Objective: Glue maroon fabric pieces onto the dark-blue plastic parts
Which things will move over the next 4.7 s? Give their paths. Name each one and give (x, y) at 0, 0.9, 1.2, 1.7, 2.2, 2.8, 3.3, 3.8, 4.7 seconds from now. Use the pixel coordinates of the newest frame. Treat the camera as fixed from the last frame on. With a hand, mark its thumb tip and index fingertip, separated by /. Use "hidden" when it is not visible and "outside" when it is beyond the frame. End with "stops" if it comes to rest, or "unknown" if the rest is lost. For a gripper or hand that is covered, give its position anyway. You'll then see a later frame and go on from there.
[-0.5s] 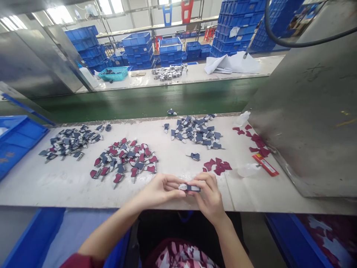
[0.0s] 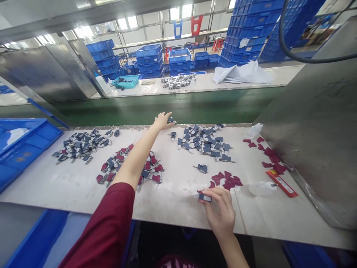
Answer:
dark-blue plastic part with maroon fabric: (204, 197) (207, 193) (202, 194) (186, 193) (157, 165) hidden hidden hidden hidden
dark-blue and white plastic part: (171, 120) (149, 180) (147, 194) (148, 195) (139, 194) (187, 203) (193, 193) (195, 195) (190, 191)
translucent glue bottle: (262, 188) (262, 188) (262, 188) (262, 188) (262, 188) (262, 188) (271, 194) (259, 220) (215, 199)
left hand: (173, 125)/(171, 115) (151, 179)/(158, 177) (149, 195)/(157, 191) (151, 195)/(160, 184) (144, 190)/(150, 180) (195, 201)/(193, 198) (199, 199)/(196, 190) (201, 199)/(189, 192) (191, 197)/(185, 188)
right hand: (203, 194)/(203, 194) (205, 192)/(202, 188) (201, 194)/(197, 189) (187, 193)/(182, 190) (157, 170)/(149, 165) (243, 191)/(254, 188) (237, 190)/(261, 182) (241, 209)/(245, 199) (207, 197)/(208, 192)

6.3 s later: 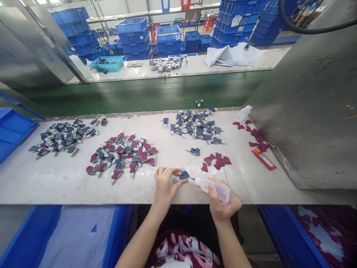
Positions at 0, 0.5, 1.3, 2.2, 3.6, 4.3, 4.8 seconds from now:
dark-blue and white plastic part: (199, 103) (199, 103) (199, 103) (167, 101) hidden hidden hidden
translucent glue bottle: (215, 189) (203, 183) (212, 185) (268, 170) (266, 172) stops
maroon fabric piece: (204, 167) (204, 167) (204, 167) (204, 167) (205, 167) (194, 171) (177, 178)
left hand: (186, 179)/(180, 172) (184, 179)/(181, 172) (186, 181)/(180, 172) (167, 107)/(168, 101) (177, 176)/(180, 172) (172, 178)/(173, 172) (173, 181)/(174, 174)
right hand: (207, 183)/(207, 181) (196, 180)/(196, 177) (208, 179)/(207, 179) (254, 167)/(286, 168) (209, 168)/(209, 161) (193, 172)/(189, 167) (181, 179)/(180, 181)

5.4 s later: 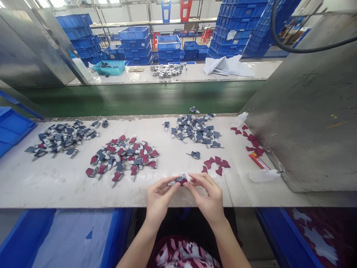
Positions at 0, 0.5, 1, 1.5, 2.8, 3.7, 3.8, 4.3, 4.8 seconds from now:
dark-blue and white plastic part: (181, 179) (187, 188) (187, 186) (183, 179) (186, 170) (170, 169) stops
dark-blue and white plastic part: (194, 110) (194, 110) (194, 110) (194, 110) (155, 109) (207, 184) (202, 184) (199, 182) (195, 177)
translucent glue bottle: (263, 175) (263, 175) (263, 175) (263, 175) (263, 175) (263, 175) (263, 175) (251, 199) (217, 188)
maroon fabric piece: (182, 182) (189, 194) (189, 191) (184, 179) (186, 169) (169, 168) stops
left hand: (180, 183)/(178, 177) (185, 195)/(183, 186) (183, 194)/(182, 187) (179, 185)/(181, 176) (158, 112)/(157, 108) (192, 182)/(194, 180) (190, 185)/(191, 178) (191, 186)/(190, 178) (184, 180)/(187, 176)
right hand: (187, 183)/(185, 176) (190, 192)/(186, 184) (190, 190)/(185, 181) (186, 181)/(182, 178) (191, 171)/(189, 176) (254, 178)/(257, 175) (251, 176)/(255, 171) (230, 185)/(235, 180) (205, 182)/(207, 179)

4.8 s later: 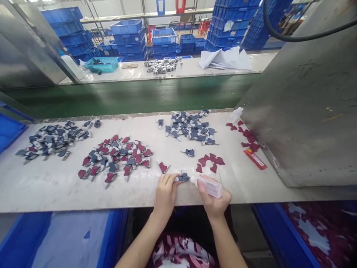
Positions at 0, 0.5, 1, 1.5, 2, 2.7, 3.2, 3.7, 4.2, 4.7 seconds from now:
translucent glue bottle: (209, 186) (208, 184) (211, 186) (212, 189) (205, 185) (211, 188) (247, 178) (248, 171) (246, 166) (246, 166)
right hand: (198, 181)/(200, 178) (198, 179)/(199, 177) (203, 179)/(203, 178) (203, 181)/(202, 181) (196, 179)/(196, 179) (204, 180)/(203, 180) (237, 173)/(251, 177) (240, 172)/(267, 167) (236, 166)/(278, 165) (199, 166)/(195, 164)

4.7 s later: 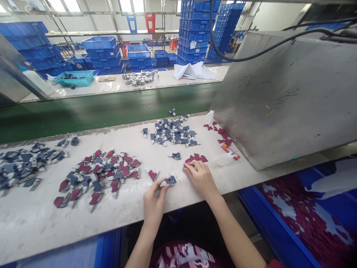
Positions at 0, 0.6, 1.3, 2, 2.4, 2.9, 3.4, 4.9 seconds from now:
dark-blue and white plastic part: (171, 180) (167, 178) (171, 185) (174, 185) (171, 179) (173, 180) (174, 177) (135, 197)
dark-blue and white plastic part: (172, 112) (172, 112) (172, 112) (172, 112) (172, 112) (172, 112) (124, 120) (174, 177)
maroon fabric piece: (186, 167) (169, 179) (173, 188) (176, 189) (172, 179) (173, 178) (174, 174) (134, 196)
left hand: (167, 184)/(167, 179) (167, 184)/(165, 177) (172, 190)/(168, 181) (171, 191)/(172, 183) (169, 183)/(170, 178) (151, 146)/(152, 153) (130, 121)/(127, 117) (174, 178)/(174, 174)
right hand: (186, 168)/(183, 167) (171, 180)/(172, 181) (176, 187)/(172, 182) (176, 185)/(174, 182) (172, 183)/(172, 173) (172, 179)/(171, 178) (173, 176)/(179, 177) (209, 168)/(214, 163)

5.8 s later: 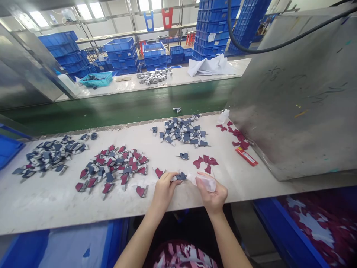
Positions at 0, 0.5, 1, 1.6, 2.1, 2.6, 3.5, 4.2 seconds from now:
translucent glue bottle: (205, 181) (204, 180) (207, 182) (201, 183) (201, 182) (214, 180) (246, 162) (241, 155)
right hand: (197, 179)/(197, 175) (197, 178)/(197, 174) (200, 178)/(199, 176) (194, 180)/(194, 177) (194, 179)/(193, 178) (208, 174)/(207, 174) (238, 158)/(247, 154) (207, 169)/(209, 166)

